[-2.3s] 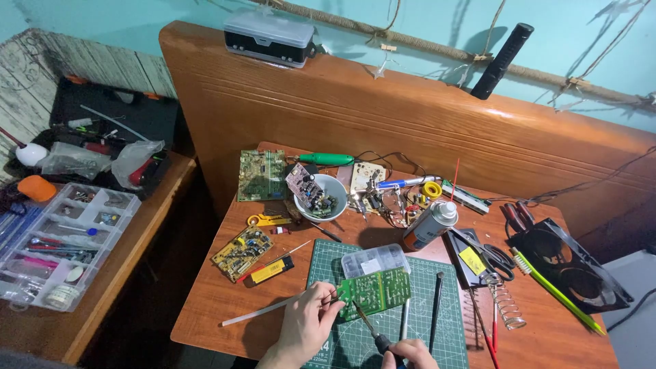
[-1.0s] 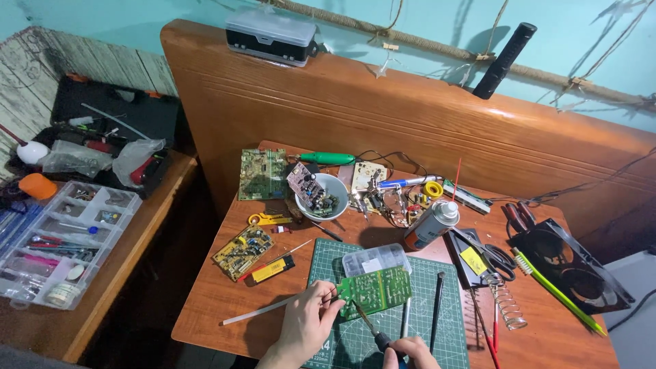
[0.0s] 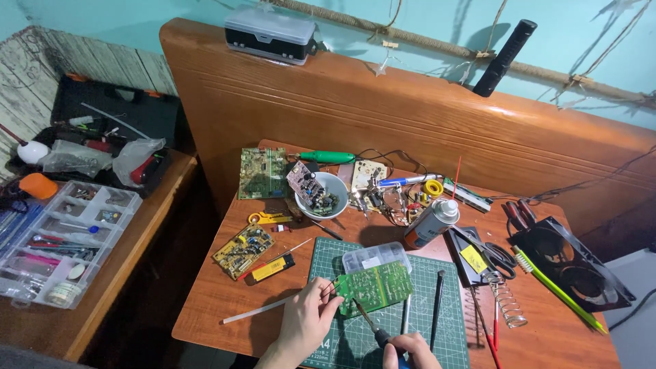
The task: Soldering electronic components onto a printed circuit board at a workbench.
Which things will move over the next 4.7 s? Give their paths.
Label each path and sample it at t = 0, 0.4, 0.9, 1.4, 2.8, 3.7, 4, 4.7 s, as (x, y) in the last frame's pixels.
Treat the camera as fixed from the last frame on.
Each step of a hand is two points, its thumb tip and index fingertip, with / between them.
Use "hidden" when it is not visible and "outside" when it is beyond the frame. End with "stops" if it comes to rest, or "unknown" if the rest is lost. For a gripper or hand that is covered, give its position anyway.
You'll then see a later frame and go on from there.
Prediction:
right hand: (388, 343)/(387, 343) (392, 343)/(390, 345) (390, 342)/(388, 345) (390, 340)/(388, 341) (389, 346)/(391, 344) (387, 352)/(386, 352) (389, 352)/(388, 349) (397, 352)/(409, 346)

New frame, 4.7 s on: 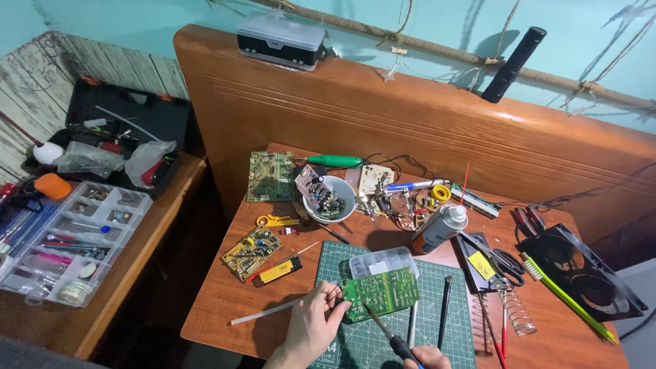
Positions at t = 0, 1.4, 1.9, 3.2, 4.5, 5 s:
right hand: (404, 357)/(415, 352) (398, 355)/(400, 357) stops

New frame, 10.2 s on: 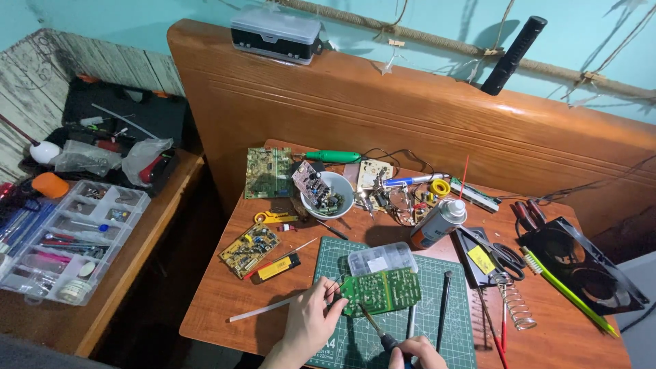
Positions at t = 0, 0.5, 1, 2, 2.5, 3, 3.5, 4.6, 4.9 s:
right hand: (395, 347)/(394, 350) (401, 347)/(401, 349) (404, 346)/(405, 349) (400, 359)/(409, 336) (415, 349)/(413, 347) (411, 351)/(406, 353) (417, 349)/(412, 356) (411, 348)/(406, 349) (409, 350)/(406, 351)

